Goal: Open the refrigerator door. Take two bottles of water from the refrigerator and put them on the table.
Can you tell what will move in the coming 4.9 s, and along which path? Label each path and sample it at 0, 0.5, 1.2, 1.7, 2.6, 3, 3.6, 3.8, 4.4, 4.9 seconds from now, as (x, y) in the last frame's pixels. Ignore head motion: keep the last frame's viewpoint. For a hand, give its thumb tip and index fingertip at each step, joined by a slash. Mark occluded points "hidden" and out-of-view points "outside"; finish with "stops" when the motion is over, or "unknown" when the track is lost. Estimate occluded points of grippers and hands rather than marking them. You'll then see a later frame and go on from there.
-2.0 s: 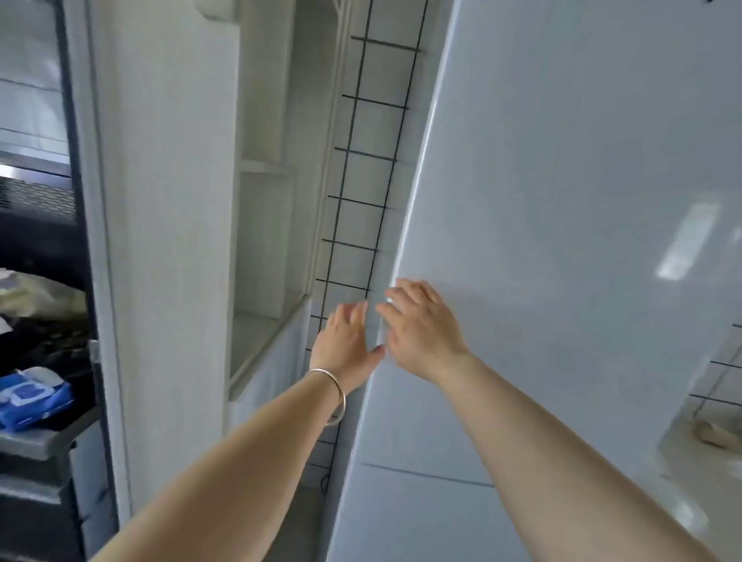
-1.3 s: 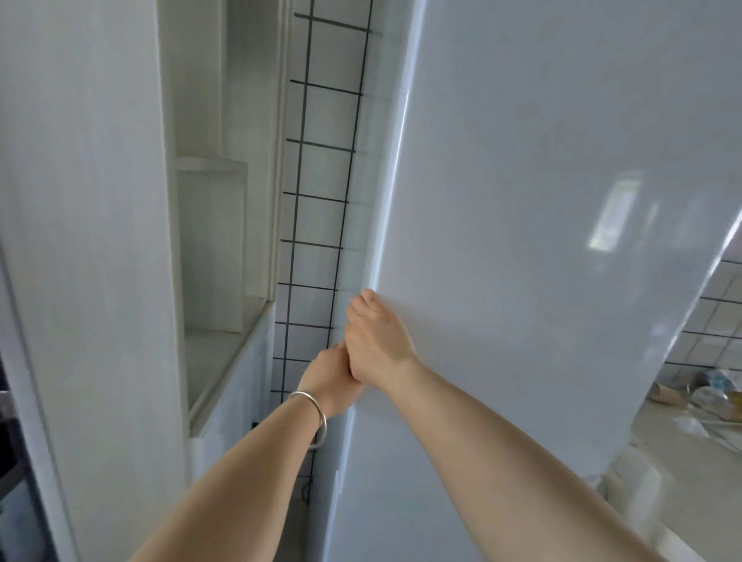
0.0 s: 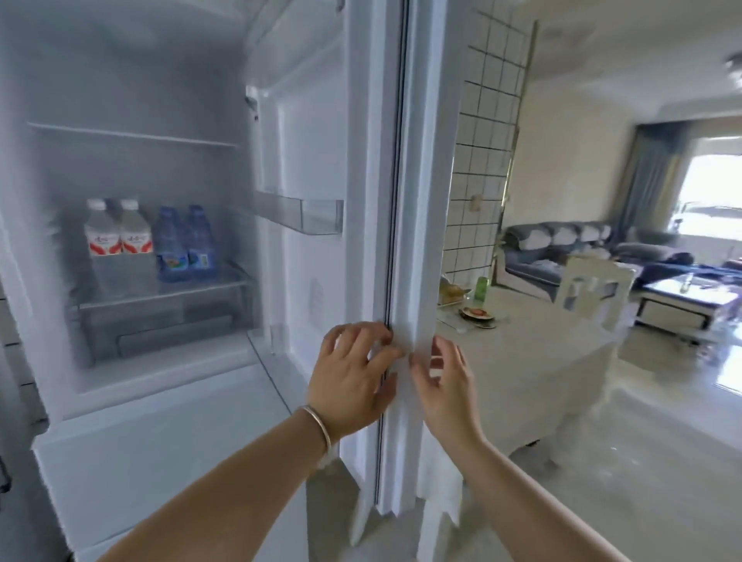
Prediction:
white refrigerator door: (359, 226) (360, 219) (377, 227) (374, 237) stops
water bottle with white cap and red label: (104, 247) (104, 247) (104, 247) (104, 247) (102, 238) (100, 239) (129, 264) (189, 284) (584, 418) (643, 349)
water bottle with white cap and red label: (138, 246) (138, 246) (138, 246) (138, 246) (132, 236) (135, 239) (162, 268) (223, 295) (675, 454) (703, 368)
left hand: (393, 367)/(397, 350) (452, 350)/(470, 317) (452, 337)/(470, 316) (229, 296)/(236, 296) (125, 248)/(98, 247) (120, 246)/(102, 248) (171, 277)/(160, 272) (234, 295)/(229, 291) (612, 417)/(576, 409) (656, 357)/(624, 356)
right hand: (412, 352)/(422, 338) (480, 303)/(496, 298) (490, 289)/(510, 286) (254, 274)/(258, 266) (119, 251)/(130, 242) (118, 260)/(140, 245) (162, 291)/(193, 273) (231, 310)/(267, 296) (612, 437)/(677, 436) (657, 365)/(699, 369)

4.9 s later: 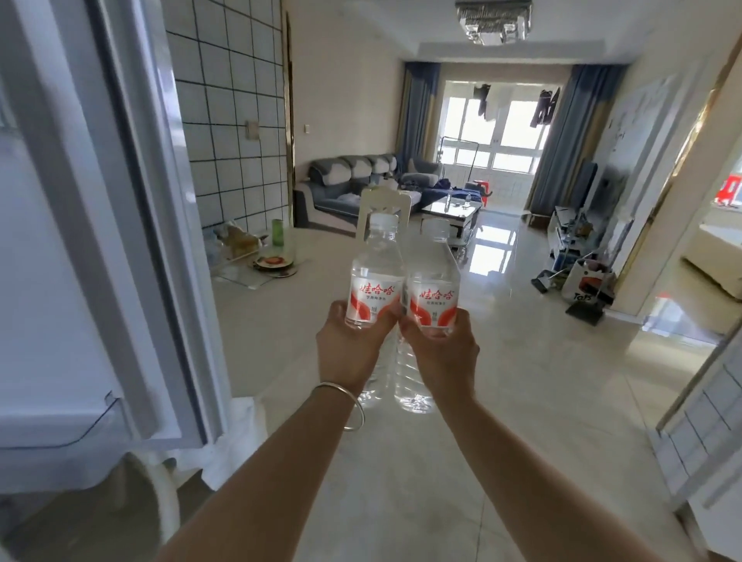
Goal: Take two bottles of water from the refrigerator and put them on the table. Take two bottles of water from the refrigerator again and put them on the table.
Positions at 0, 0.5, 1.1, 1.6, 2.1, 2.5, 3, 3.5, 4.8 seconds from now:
water bottle with white cap and red label: (374, 304) (323, 238) (238, 230) (141, 257) (100, 279) stops
water bottle with white cap and red label: (430, 313) (355, 240) (266, 225) (165, 244) (125, 266) (120, 269) stops
left hand: (394, 305)/(369, 307) (332, 242)/(320, 250) (243, 232)/(233, 244) (159, 259)/(138, 266) (116, 284)/(88, 279) (113, 286)/(81, 285) (136, 274)/(95, 273) (228, 267)/(187, 267) (346, 411)/(284, 419)
right hand: (396, 312)/(433, 305) (338, 247)/(356, 246) (255, 236)/(264, 234) (156, 257)/(165, 252) (115, 279)/(126, 268) (111, 282)/(122, 271) (151, 261)/(157, 250) (239, 257)/(240, 245) (367, 405)/(337, 365)

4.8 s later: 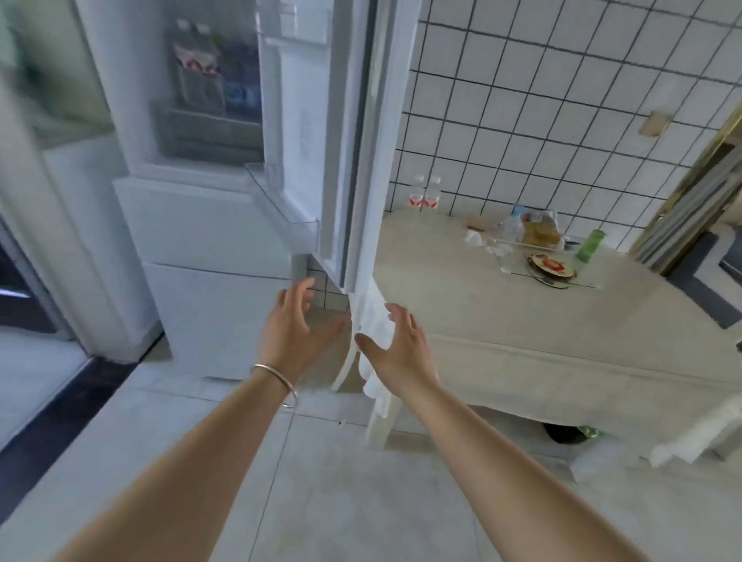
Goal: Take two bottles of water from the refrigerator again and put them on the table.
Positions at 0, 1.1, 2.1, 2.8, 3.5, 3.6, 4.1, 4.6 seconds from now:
water bottle with white cap and red Wahaha label: (188, 64) (188, 64) (188, 64) (189, 59) (164, 43) (158, 41) (189, 100) (306, 229)
water bottle with white cap and red label: (209, 67) (209, 67) (209, 67) (211, 65) (189, 50) (182, 48) (199, 110) (307, 250)
left hand: (342, 317)/(310, 279) (147, 119)/(137, 113) (195, 79)/(187, 75) (198, 61)/(200, 64) (173, 43)/(180, 52) (167, 41)/(177, 50) (184, 93)/(216, 107) (300, 219)/(341, 238)
right hand: (356, 330)/(382, 296) (177, 125)/(198, 121) (201, 81)/(217, 69) (194, 66)/(220, 68) (173, 55)/(195, 54) (166, 53)/(191, 52) (196, 114)/(220, 115) (307, 241)/(354, 262)

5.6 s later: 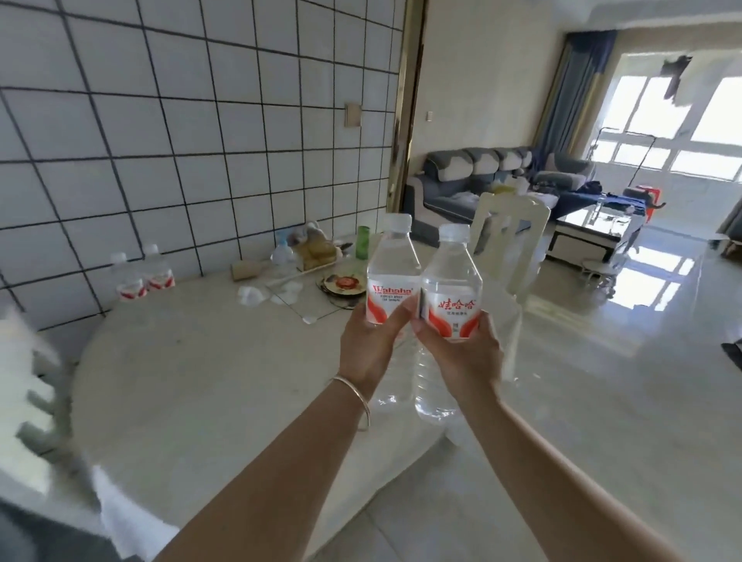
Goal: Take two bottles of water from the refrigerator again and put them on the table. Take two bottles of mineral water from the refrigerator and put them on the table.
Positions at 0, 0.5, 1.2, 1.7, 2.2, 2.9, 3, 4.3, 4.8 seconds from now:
water bottle with white cap and red Wahaha label: (392, 306) (320, 251) (210, 259) (200, 266) stops
water bottle with white cap and red label: (448, 317) (356, 247) (237, 250) (226, 257) (225, 262) stops
left hand: (419, 296)/(412, 291) (338, 258)/(332, 248) (227, 255)/(206, 257) (216, 263)/(194, 266) (216, 275)/(195, 277) (220, 289)/(195, 287) (227, 290)/(202, 288) outside unknown
right hand: (410, 313)/(451, 310) (332, 253)/(352, 251) (221, 265)/(236, 253) (213, 273)/(225, 258) (214, 276)/(225, 262) (248, 268)/(259, 261) (259, 269)/(267, 263) outside/(322, 540) unknown

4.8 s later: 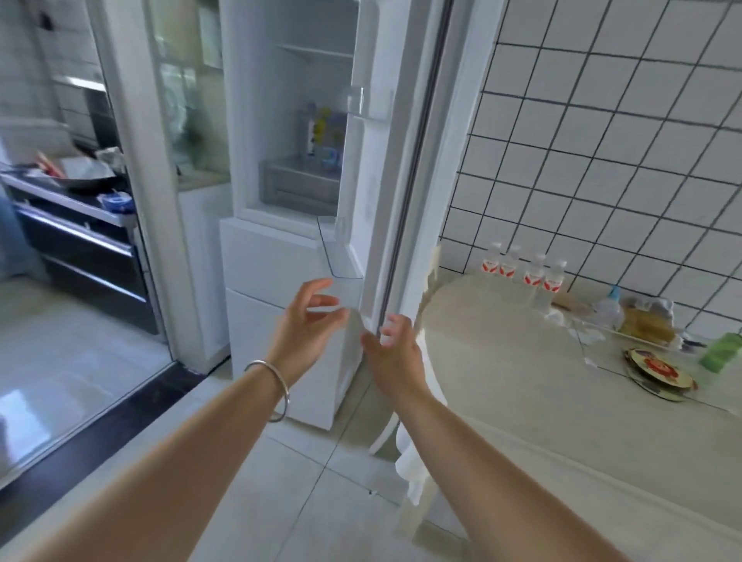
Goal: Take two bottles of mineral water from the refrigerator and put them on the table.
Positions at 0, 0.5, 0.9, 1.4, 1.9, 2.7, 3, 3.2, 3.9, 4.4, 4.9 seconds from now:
blue mineral water bottle: hidden (329, 145) (329, 145) (329, 145) (329, 145) (328, 142) (314, 130) (294, 135) (284, 192) (417, 340) (614, 359)
blue mineral water bottle: hidden (346, 148) (346, 148) (346, 148) (346, 148) (345, 144) (331, 130) (309, 135) (300, 207) (451, 442) (695, 440)
left hand: (345, 306)/(335, 280) (239, 223)/(235, 208) (253, 172)/(249, 162) (279, 162)/(279, 152) (319, 157)/(317, 149) (338, 149)/(329, 137) (318, 133)/(319, 129) (296, 139)/(302, 134) (276, 197)/(302, 194) (420, 354)/(443, 342) (643, 363)/(633, 362)
right hand: (358, 324)/(381, 307) (256, 226)/(280, 223) (262, 186)/(279, 186) (296, 165)/(311, 167) (332, 159)/(339, 155) (338, 154)/(342, 146) (323, 137)/(330, 129) (299, 137)/(311, 136) (288, 198)/(306, 205) (435, 390)/(483, 451) (658, 396)/(741, 447)

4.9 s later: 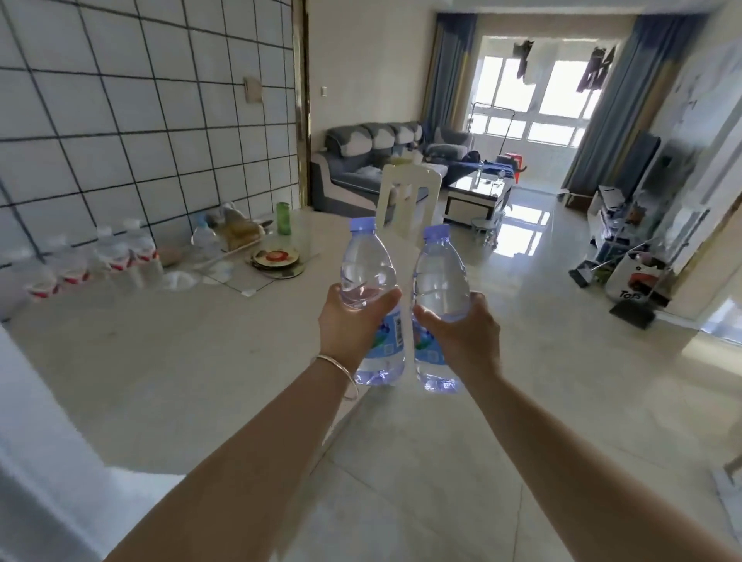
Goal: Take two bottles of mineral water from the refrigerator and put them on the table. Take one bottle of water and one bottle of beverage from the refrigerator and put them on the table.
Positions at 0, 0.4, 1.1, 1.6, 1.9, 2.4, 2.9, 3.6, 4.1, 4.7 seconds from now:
blue mineral water bottle: (371, 300) (291, 268) (139, 279) (67, 295) (60, 303) (61, 312) stops
blue mineral water bottle: (439, 307) (338, 265) (183, 266) (104, 271) (96, 281) (97, 289) stops
left hand: (398, 288)/(368, 288) (308, 250)/(287, 264) (155, 266)/(124, 276) (93, 285)/(56, 295) (81, 294)/(65, 303) (84, 301)/(63, 314) (92, 304)/(52, 309) (198, 304)/(145, 310) (281, 327)/(231, 330) (328, 481)/(245, 498)
right hand: (412, 301)/(450, 289) (322, 264)/(339, 261) (168, 271)/(181, 261) (89, 282)/(100, 264) (83, 293)/(95, 276) (85, 301)/(97, 283) (107, 294)/(119, 276) (211, 284)/(214, 271) (294, 318)/(295, 301) (357, 461)/(335, 409)

